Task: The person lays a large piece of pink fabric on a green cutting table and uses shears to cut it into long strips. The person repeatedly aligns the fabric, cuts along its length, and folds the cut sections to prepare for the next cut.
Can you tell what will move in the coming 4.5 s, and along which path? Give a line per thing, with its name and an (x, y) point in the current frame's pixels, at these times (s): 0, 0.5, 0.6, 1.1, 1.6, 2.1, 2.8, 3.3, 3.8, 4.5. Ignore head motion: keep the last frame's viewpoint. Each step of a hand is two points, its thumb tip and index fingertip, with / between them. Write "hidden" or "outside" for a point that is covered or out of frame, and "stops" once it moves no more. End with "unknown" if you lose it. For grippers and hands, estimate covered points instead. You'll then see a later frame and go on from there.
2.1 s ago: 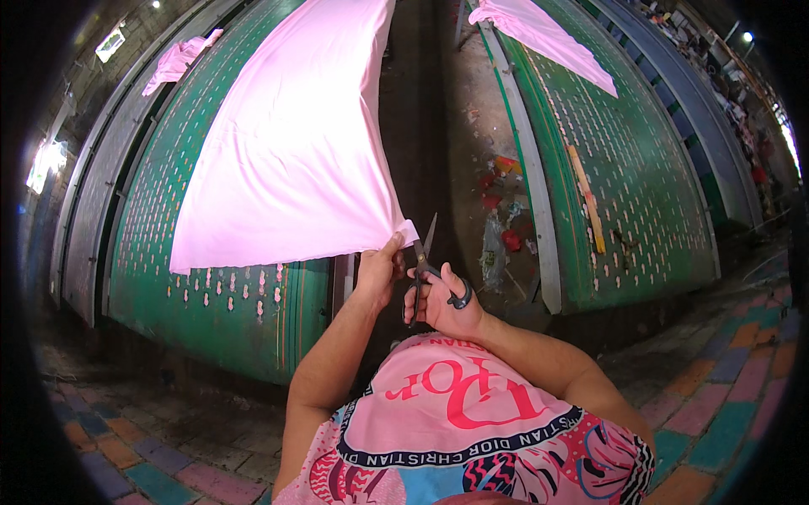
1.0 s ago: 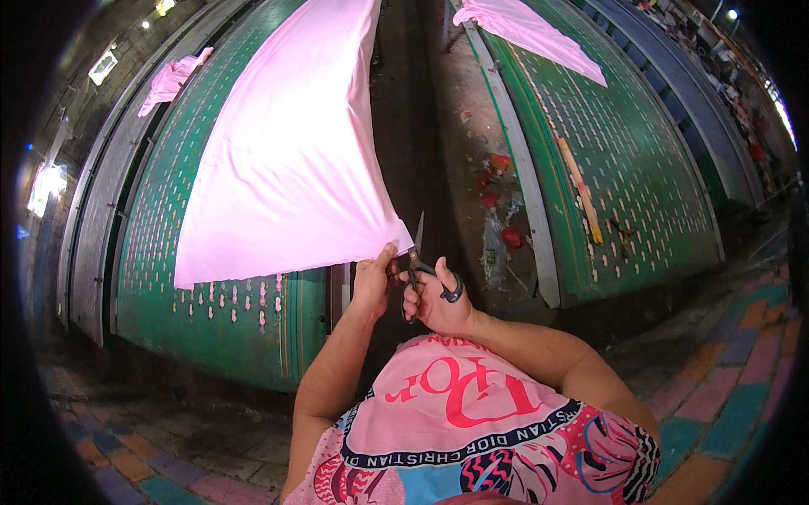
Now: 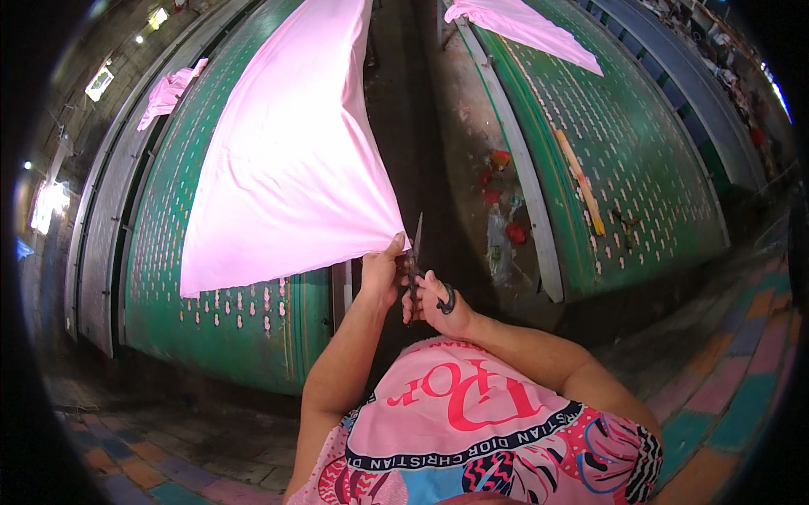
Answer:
black-handled shears: (415, 268) (411, 271) (408, 273) (397, 245) (376, 175) (353, 111) (376, 82) (382, 48) (377, 49) (373, 32)
long pink fabric: (293, 164) (297, 165) (294, 166) (296, 160) (282, 149) (292, 76) (296, 92) (305, 73) (323, 43) (319, 48)
left hand: (401, 234)/(403, 244) (397, 246)/(402, 263) (394, 251)/(398, 267) (376, 266)/(380, 286) (329, 294)/(335, 308) (254, 307)/(264, 314) (266, 320)/(273, 327) (258, 327)/(262, 328) (363, 79)/(354, 67) (356, 52)/(356, 49)
right hand: (431, 267)/(404, 287) (433, 265)/(402, 287) (432, 265)/(400, 286) (415, 234)/(388, 256) (388, 157)/(367, 182) (364, 103)/(344, 121) (385, 71)/(376, 82) (388, 40)/(378, 51) (385, 44)/(372, 57) (378, 27)/(369, 39)

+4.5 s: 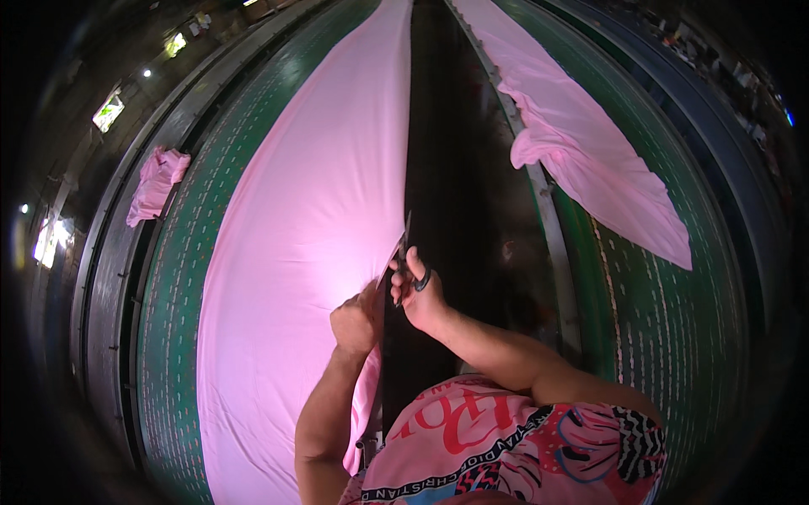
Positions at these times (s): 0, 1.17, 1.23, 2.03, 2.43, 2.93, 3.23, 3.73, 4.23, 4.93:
black-handled shears: (404, 254) (409, 89) (413, 90) (420, 75) (413, 54) (416, 29) (414, 27) (419, 27) (416, 11) (415, 4)
long pink fabric: (313, 246) (346, 104) (348, 104) (361, 77) (370, 48) (378, 30) (381, 29) (393, 18) (388, 14) (382, 37)
left hand: (375, 294)/(374, 282) (272, 334)/(263, 330) (275, 312)/(266, 306) (404, 94)/(406, 88) (359, 105)/(359, 102) (311, 134)/(307, 143) (355, 88)/(348, 83) (411, 35)/(411, 35) (372, 31)/(372, 33) (344, 66)/(340, 68)
right hand: (414, 247)/(397, 265) (414, 83)/(404, 95) (416, 85)/(406, 97) (428, 70)/(417, 82) (420, 49)/(413, 56) (420, 25)/(415, 31) (418, 23)/(411, 29) (423, 24)/(417, 30) (421, 8)/(416, 13) (418, 1)/(415, 5)

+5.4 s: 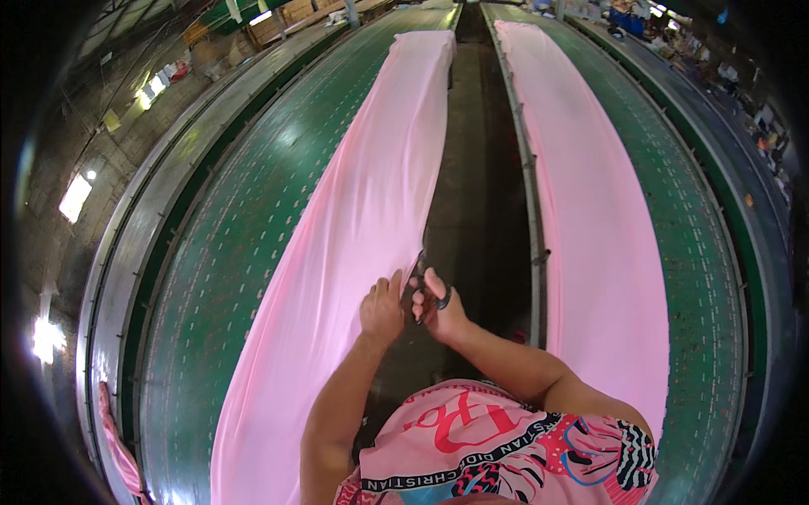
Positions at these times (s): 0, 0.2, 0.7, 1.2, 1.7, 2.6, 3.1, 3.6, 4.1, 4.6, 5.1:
black-handled shears: (420, 275) (431, 285) (404, 247) (423, 263) (429, 263) (430, 224) (436, 186) (445, 188) (444, 176) (450, 163) (434, 120)
long pink fabric: (348, 259) (367, 242) (349, 199) (356, 193) (354, 253) (368, 209) (380, 174) (387, 172) (384, 167) (388, 145) (392, 118)
left hand: (404, 303)/(396, 275) (420, 286)/(416, 261) (386, 270)/(390, 266) (404, 280)/(404, 268) (413, 279)/(413, 262) (373, 288)/(377, 276) (362, 288)/(360, 294) (366, 292)/(363, 281) (436, 198)/(435, 179) (425, 199)/(426, 193) (362, 191)/(365, 188)
right hand: (434, 269)/(414, 283) (441, 280)/(422, 297) (415, 251)/(397, 267) (422, 273)/(417, 284) (443, 259)/(419, 279) (443, 214)/(420, 233) (449, 178)/(428, 194) (457, 178)/(438, 193) (458, 170)/(437, 189) (464, 155)/(443, 173) (446, 112)/(430, 125)

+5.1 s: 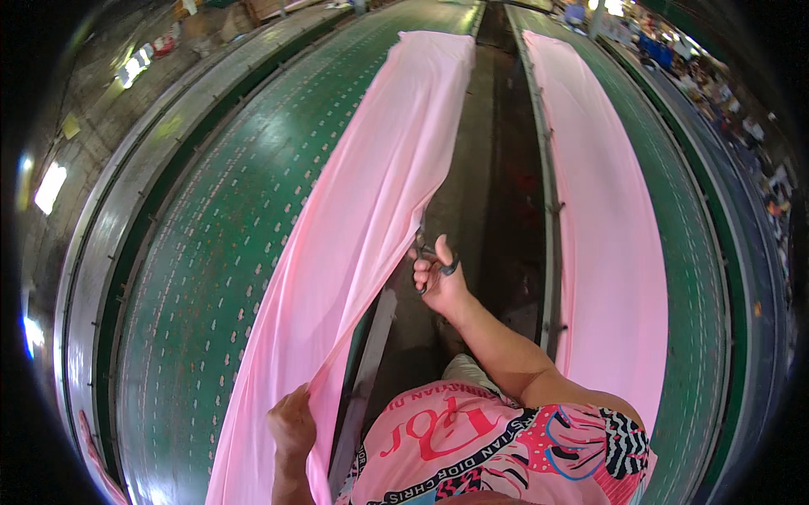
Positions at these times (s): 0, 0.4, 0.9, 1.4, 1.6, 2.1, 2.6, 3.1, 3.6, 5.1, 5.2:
black-handled shears: (422, 247) (414, 250) (448, 266) (455, 272) (455, 264) (467, 203) (475, 141) (473, 112) (479, 109) (473, 90) (474, 86)
long pink fabric: (350, 252) (354, 223) (373, 225) (377, 227) (381, 227) (392, 188) (408, 139) (398, 136) (419, 106) (433, 72) (435, 69)
left hand: (304, 395)/(307, 387) (329, 391)/(325, 383) (432, 270)/(429, 253) (439, 274)/(436, 266) (437, 271)/(436, 264) (396, 278)/(400, 267) (325, 269)/(322, 267) (315, 269)/(305, 266) (446, 158)/(439, 141) (419, 107)/(421, 105) (407, 106)/(407, 105)
right hand: (444, 236)/(415, 254) (428, 249)/(406, 268) (461, 258)/(441, 277) (471, 267)/(447, 280) (470, 260)/(450, 274) (484, 193)/(461, 207) (490, 132)/(473, 140) (483, 105)/(469, 113) (486, 107)/(477, 116) (484, 84)/(469, 93) (485, 81)/(470, 89)

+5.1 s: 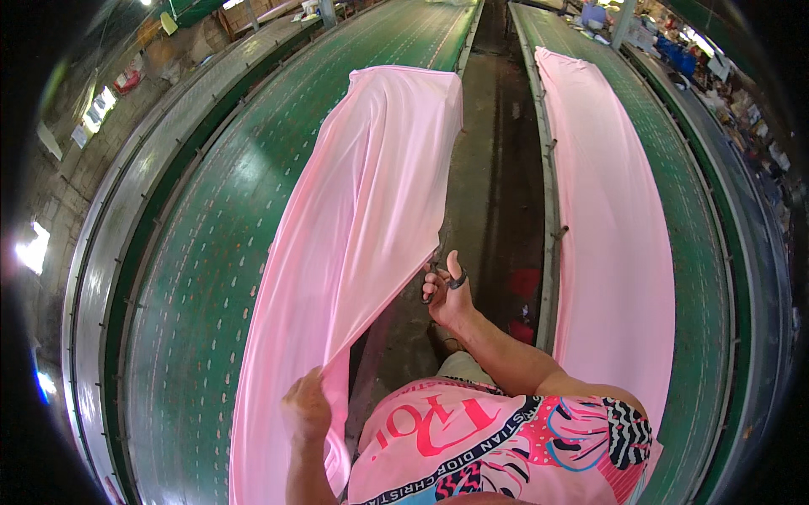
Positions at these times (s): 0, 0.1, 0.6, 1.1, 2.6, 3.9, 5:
black-handled shears: (436, 264) (441, 244) (469, 175) (473, 164) (490, 154) (474, 71) (469, 78)
long pink fabric: (348, 259) (357, 235) (371, 189) (379, 181) (399, 148) (394, 116) (386, 113)
left hand: (316, 378)/(319, 369) (298, 375)/(299, 366) (224, 388)/(228, 388) (326, 265)/(320, 248) (431, 184)/(434, 182) (462, 81)/(458, 69) (361, 71)/(370, 73)
right hand: (458, 251)/(428, 268) (462, 230)/(433, 247) (486, 161)/(462, 173) (487, 150)/(466, 166) (500, 143)/(488, 154) (483, 67)/(469, 77) (468, 76)/(465, 83)

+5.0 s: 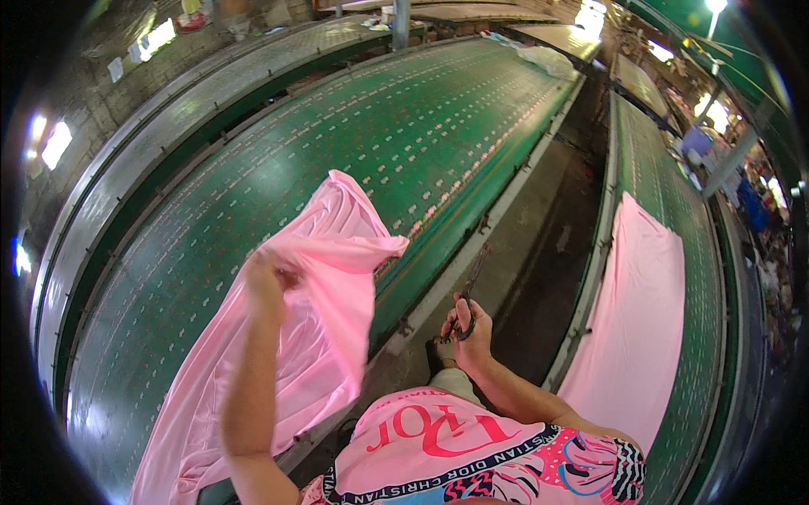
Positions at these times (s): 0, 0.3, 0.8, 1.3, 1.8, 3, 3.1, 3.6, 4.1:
black-handled shears: (465, 299) (468, 250) (465, 196) (440, 202) (426, 217) (555, 153) (571, 157) (614, 166) (635, 169)
long pink fabric: (303, 316) (259, 224) (275, 204) (266, 260) (273, 251) hidden hidden hidden hidden
left hand: (269, 247)/(282, 256) (235, 31)/(237, 32) (421, 108)/(416, 125) (366, 247)/(363, 250) (359, 283)/(355, 288) (564, 165)/(556, 156) (578, 167)/(573, 160) (611, 173)/(610, 165) (631, 173)/(631, 165)
right hand: (463, 299)/(454, 301) (464, 255)/(457, 255) (460, 216)/(464, 197) (447, 221)/(446, 203) (437, 228)/(429, 215) (598, 188)/(598, 186) (619, 209)/(619, 208) (630, 237)/(631, 238) (623, 201)/(627, 203)

